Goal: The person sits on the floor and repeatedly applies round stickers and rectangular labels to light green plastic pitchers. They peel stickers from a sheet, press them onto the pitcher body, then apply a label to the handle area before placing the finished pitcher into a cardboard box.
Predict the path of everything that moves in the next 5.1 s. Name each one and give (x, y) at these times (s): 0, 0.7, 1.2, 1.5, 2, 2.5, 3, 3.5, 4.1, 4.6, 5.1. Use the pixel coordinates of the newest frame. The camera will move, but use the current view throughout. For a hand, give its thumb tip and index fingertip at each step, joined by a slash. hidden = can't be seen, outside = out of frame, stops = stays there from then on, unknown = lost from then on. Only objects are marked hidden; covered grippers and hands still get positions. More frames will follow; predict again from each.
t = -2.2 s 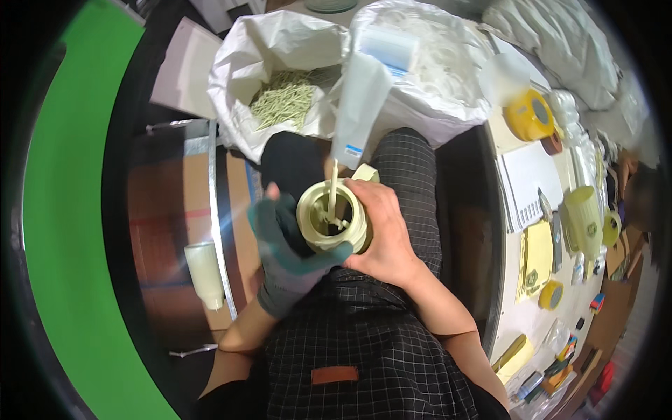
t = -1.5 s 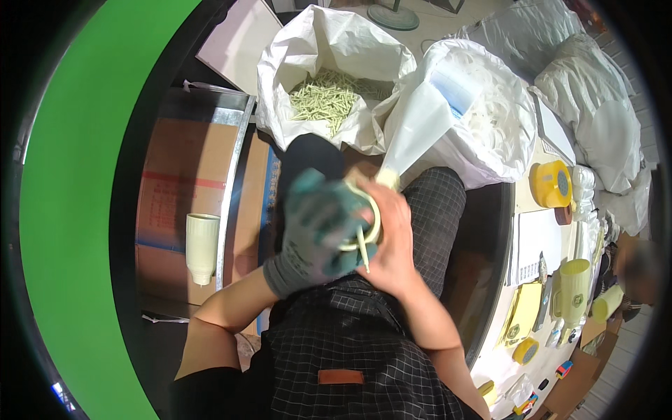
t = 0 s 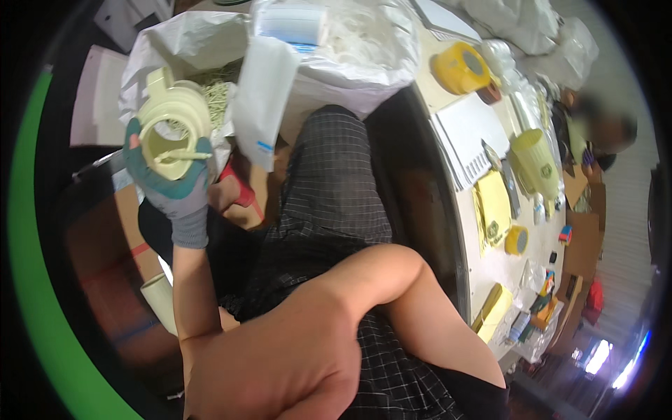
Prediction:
light green plastic pitcher: (174, 124) (178, 134) (184, 114) (179, 110) (179, 165) (299, 209) (299, 204) (288, 202) (276, 181) (246, 211) (252, 219)
light green plastic sprue stick: (185, 156) (191, 147) (227, 138) hidden hidden hidden hidden hidden hidden hidden hidden
translucent white gasket ring: hidden hidden hidden hidden hidden (354, 53) (304, 193) (286, 203) (262, 209) (243, 213) (249, 221)
left hand: (201, 137)/(135, 132) (222, 137)/(150, 130) (220, 143)/(182, 130) (218, 119)/(153, 118) (234, 199)/(155, 177) (323, 239)/(290, 185) (319, 236)/(297, 204) (298, 237)/(283, 220) (258, 218)/(250, 199) (229, 225)/(222, 214) (219, 115)/(191, 91)
right hand: outside (274, 281)/(252, 281) (203, 205)/(185, 138) (241, 210)/(224, 180) (349, 127)/(350, 122) (360, 52)/(359, 47) (291, 175)/(285, 159) (320, 252)/(307, 218) (272, 247)/(282, 230) (263, 258)/(267, 238) (280, 188)/(283, 159)

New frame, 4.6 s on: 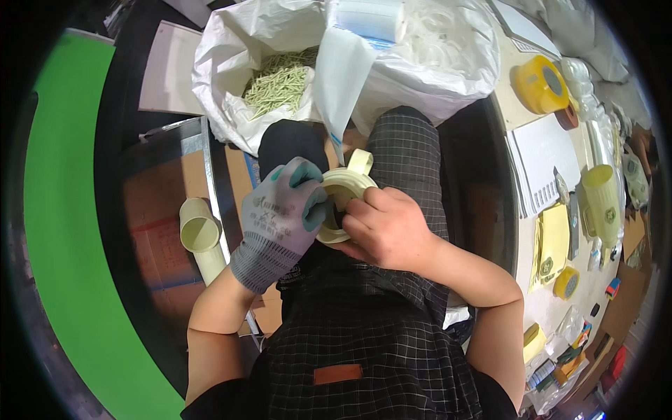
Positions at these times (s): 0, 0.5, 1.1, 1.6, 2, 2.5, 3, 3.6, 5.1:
light green plastic pitcher: (344, 197) (349, 207) (349, 207) (349, 207) (368, 225) (350, 220) (355, 224) (372, 205) (363, 190)
roll of blue barcode labels with trailing backing: (357, 40) (357, 40) (360, 45) (371, 36) stops
blue and white barcode label: (336, 143) (336, 143) (339, 129) (364, 188) (382, 234) (315, 198) (320, 191) stops
small craft knife: (561, 186) (561, 186) (561, 186) (561, 186) (561, 186) (561, 186) (561, 186) (561, 186) (568, 200)
left hand: (324, 206)/(320, 194) (334, 95)/(306, 64) (334, 137)/(325, 101) (336, 183)/(329, 176) (360, 243)/(355, 231) (295, 205)/(298, 200) (307, 222)/(275, 188) (380, 256)/(388, 239) (513, 223)/(536, 198)
right hand: (346, 247)/(357, 229) (386, 186)/(394, 157) (345, 138)/(345, 135) (414, 118)/(410, 123) (409, 292)/(422, 229) (390, 278)/(415, 214) (416, 284)/(432, 201) (450, 149)/(452, 136) (563, 205)/(567, 196)

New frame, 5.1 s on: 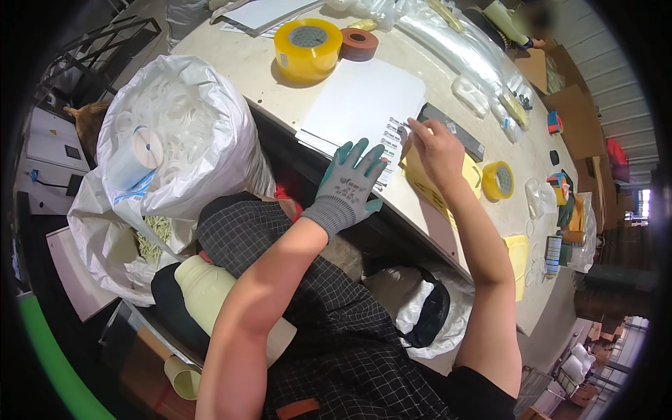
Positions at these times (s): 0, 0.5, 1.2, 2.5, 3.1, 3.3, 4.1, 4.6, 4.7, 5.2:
light green plastic pitcher: (218, 299) (218, 299) (218, 299) (241, 314) (232, 325) (236, 312) (214, 297) stops
small craft knife: (413, 128) (407, 135) (253, 237) (236, 295) (245, 356) (371, 240) (473, 198) (468, 205) (472, 226) (382, 247)
green flower-shaped sticker: (456, 199) (456, 199) (456, 199) (456, 199) (456, 199) (456, 199) (456, 199) (453, 204) (456, 229) (367, 260)
black text logo sticker: (397, 123) (396, 123) (249, 233) (196, 329) stops
left hand: (378, 201)/(381, 158) (379, 202)/(383, 160) (308, 331)/(300, 318) (271, 339)/(246, 332) (173, 293)/(174, 277) (173, 277)/(171, 263) (438, 210)/(444, 181) (433, 219)/(447, 181) (431, 220)/(443, 180) (354, 337)/(365, 315)
right hand: (414, 136)/(410, 125) (406, 141)/(406, 129) (293, 247)/(266, 230) (272, 283)/(241, 276) (252, 354)/(237, 334) (369, 241)/(365, 229) (467, 194)/(474, 198) (457, 205)/(477, 206) (453, 224)/(475, 221) (361, 251)/(369, 242)

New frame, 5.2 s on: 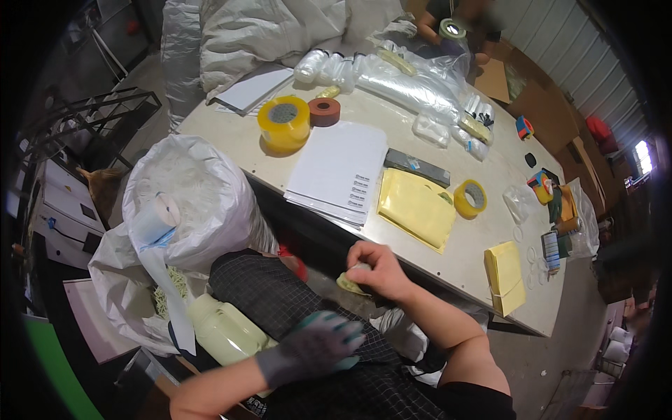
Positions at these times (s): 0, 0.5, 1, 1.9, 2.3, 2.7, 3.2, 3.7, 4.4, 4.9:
light green plastic pitcher: (229, 335) (243, 340) (243, 348) (250, 347) (261, 339) (266, 336) (267, 336) (262, 292) (432, 62) (432, 62)
small craft knife: (360, 269) (310, 310) (288, 316) (250, 324) (251, 328) (247, 329) (247, 335) (326, 335) (418, 221) (367, 287)
green flower-shaped sticker: (351, 282) (302, 314) (258, 339) (256, 340) (256, 348) (253, 351) (254, 353) (259, 282) hidden hidden
yellow sticker backing sheet: (416, 205) (416, 205) (416, 205) (416, 205) (416, 205) (416, 205) (416, 205) (416, 205) (416, 195) (338, 284)
left hand: (353, 356)/(361, 335) (289, 382)/(240, 363) (274, 387)/(270, 378) (283, 378)/(264, 376) (291, 373)/(257, 374) (292, 375)/(265, 370) (287, 379)/(269, 366) (282, 365)/(247, 356) (315, 347)/(310, 327) (320, 345)/(317, 327)
right hand: (346, 276)/(352, 270) (299, 295)/(310, 300) (255, 326)/(268, 324) (249, 328)/(264, 318) (253, 333)/(265, 319) (252, 339)/(261, 320) (252, 338)/(254, 308) (316, 322)/(316, 310) (414, 226)/(422, 215) (362, 286)/(363, 281)

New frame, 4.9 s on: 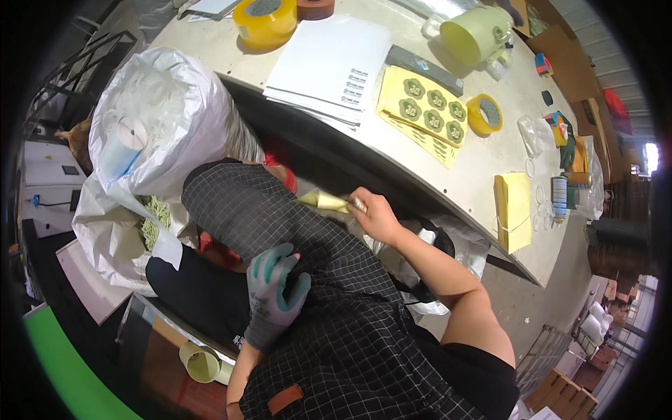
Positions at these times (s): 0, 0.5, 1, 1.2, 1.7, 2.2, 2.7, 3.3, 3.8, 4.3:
light green plastic pitcher: (200, 362) (200, 362) (200, 362) (200, 362) (200, 362) (200, 362) (200, 362) (195, 356) (140, 378) (169, 327)
roll of blue barcode labels with trailing backing: (120, 163) (120, 163) (139, 163) (127, 171) (112, 198) (148, 158) (163, 148) (124, 192) stops
small craft knife: (358, 205) (390, 168) (432, 121) (426, 122) stops
left hand: (302, 277)/(298, 256) (294, 267)/(277, 247) (142, 205)/(144, 199) (131, 212)/(141, 202) (149, 306)/(157, 296) (196, 283)/(167, 279) (187, 317)/(173, 321) (238, 368)/(222, 369) (202, 400)/(193, 393) (183, 334)/(133, 331)
right hand: (353, 203)/(354, 197) (386, 172)/(383, 173) (367, 110)/(369, 98) (197, 160)/(194, 172) (138, 151)/(130, 171) (174, 188)/(172, 176) (188, 150)/(188, 144) (228, 226)/(211, 211) (197, 312)/(179, 282) (206, 332)/(163, 284)

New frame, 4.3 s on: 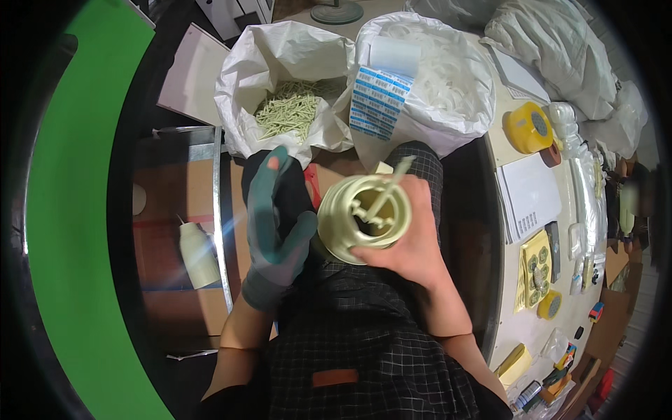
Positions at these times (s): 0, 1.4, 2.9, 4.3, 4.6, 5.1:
light green plastic pitcher: (363, 215) (311, 178) (356, 222) (371, 229) (372, 229) (363, 210)
blue and white barcode label: hidden hidden hidden (365, 77) (367, 78) (325, 181)
left hand: (321, 223)/(282, 163) (335, 212)/(292, 161) (356, 206)/(354, 195) (365, 81)/(360, 74) (365, 83)/(358, 80) (310, 186)/(309, 183)
right hand: (353, 247)/(374, 182) (434, 87)/(430, 85) (360, 263)/(371, 247) (406, 294)/(419, 227) (406, 296)/(421, 228) (381, 278)/(411, 229)

